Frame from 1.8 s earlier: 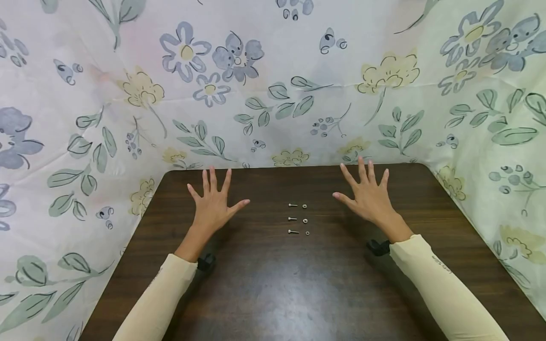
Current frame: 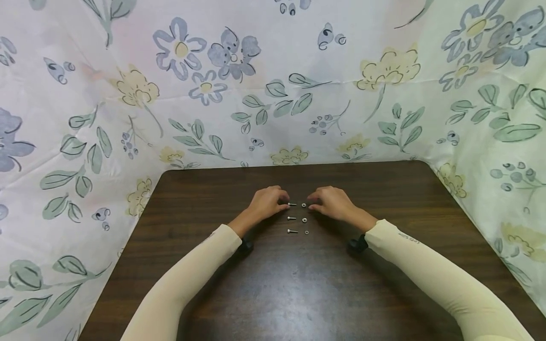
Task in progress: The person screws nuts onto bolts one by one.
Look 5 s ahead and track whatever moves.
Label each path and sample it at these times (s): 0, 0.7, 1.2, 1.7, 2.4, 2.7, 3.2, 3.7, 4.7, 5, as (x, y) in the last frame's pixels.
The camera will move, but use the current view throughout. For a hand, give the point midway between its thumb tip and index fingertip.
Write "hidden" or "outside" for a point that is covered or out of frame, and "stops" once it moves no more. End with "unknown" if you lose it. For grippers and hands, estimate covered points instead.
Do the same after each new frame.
small silver nut: (304, 205) (304, 205) (303, 205) (303, 206) (304, 193) (304, 195) (301, 198) (300, 200) (301, 196) (302, 195)
left hand: (288, 205) (289, 206) (286, 202) (285, 200) (286, 200) (284, 195) (292, 197) stops

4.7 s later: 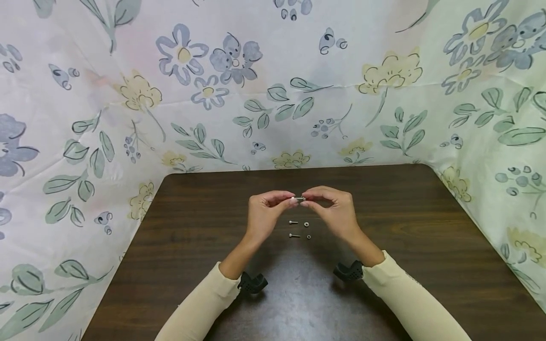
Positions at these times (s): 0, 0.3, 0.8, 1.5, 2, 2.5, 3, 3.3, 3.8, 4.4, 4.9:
right hand: (303, 201) (303, 201) (303, 201) (310, 202) (303, 203) (305, 206) (315, 206) (313, 189) (308, 205) (308, 209) (307, 201)

